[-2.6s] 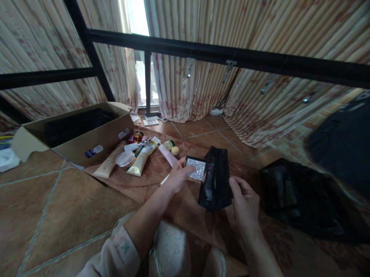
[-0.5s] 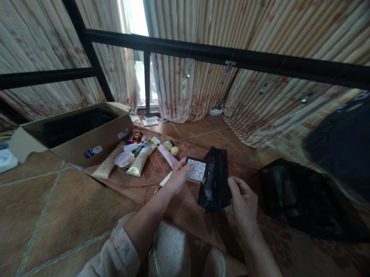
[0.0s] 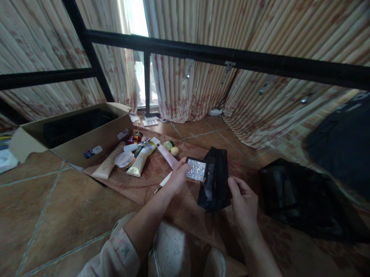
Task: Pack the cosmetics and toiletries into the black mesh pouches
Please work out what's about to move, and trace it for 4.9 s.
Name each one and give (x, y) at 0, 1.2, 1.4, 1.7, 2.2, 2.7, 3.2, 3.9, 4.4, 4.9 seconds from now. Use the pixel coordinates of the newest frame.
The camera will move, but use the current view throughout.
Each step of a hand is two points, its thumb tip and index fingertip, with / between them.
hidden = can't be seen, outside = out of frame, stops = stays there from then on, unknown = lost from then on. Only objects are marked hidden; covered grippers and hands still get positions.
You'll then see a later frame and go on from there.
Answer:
glittery silver compact case: (196, 170) (192, 164) (190, 164) (191, 168) (196, 168) (194, 168) (192, 167) (191, 169) (190, 168) (193, 170)
left hand: (191, 169)/(193, 164) (192, 173)/(190, 161) (192, 173)/(190, 165) (188, 175)/(194, 164) (189, 174)/(191, 172) (190, 164)/(190, 165) (186, 162)/(187, 163) (185, 161)/(185, 165) (187, 164)/(187, 163) (189, 167)/(188, 165)

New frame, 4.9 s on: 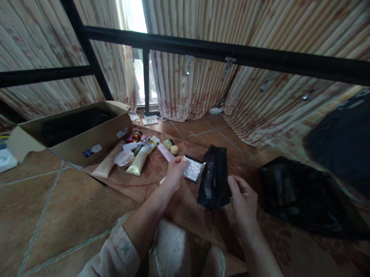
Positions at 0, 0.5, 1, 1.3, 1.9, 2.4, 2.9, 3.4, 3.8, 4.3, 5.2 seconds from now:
left hand: (189, 165)/(187, 164) (187, 163)/(185, 163) (190, 165)/(189, 163) (190, 165)/(188, 163) (190, 162)/(189, 164) (195, 160)/(192, 163) (196, 163)/(191, 162) (195, 165)/(192, 164) (195, 169)/(194, 168) (192, 170)/(194, 167) (191, 169)/(196, 165)

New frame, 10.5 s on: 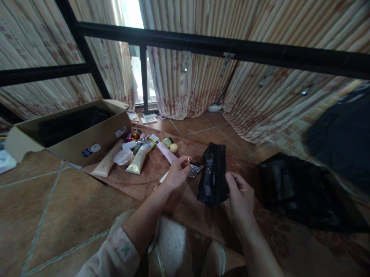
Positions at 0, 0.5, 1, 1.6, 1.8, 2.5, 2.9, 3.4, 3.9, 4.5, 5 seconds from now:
left hand: (192, 168)/(194, 160) (192, 168)/(194, 160) (191, 167)/(192, 159) (191, 164)/(193, 160) (191, 165)/(193, 160) (192, 166)/(193, 161) (191, 163)/(191, 163) (193, 167)/(191, 161) (193, 168)/(189, 161) stops

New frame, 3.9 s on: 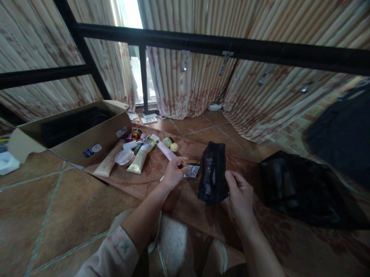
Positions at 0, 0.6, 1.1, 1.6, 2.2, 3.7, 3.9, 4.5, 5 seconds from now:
glittery silver compact case: (191, 168) (190, 168) (191, 168) (191, 168) (192, 168) (185, 159) (186, 160) (189, 160) (190, 161)
left hand: (193, 167)/(190, 160) (191, 165)/(187, 161) (190, 166)/(189, 162) (190, 167)/(188, 163) (189, 165)/(189, 161) (179, 155)/(182, 157) (183, 155)/(185, 157) (193, 159)/(190, 158) (192, 160)/(190, 159)

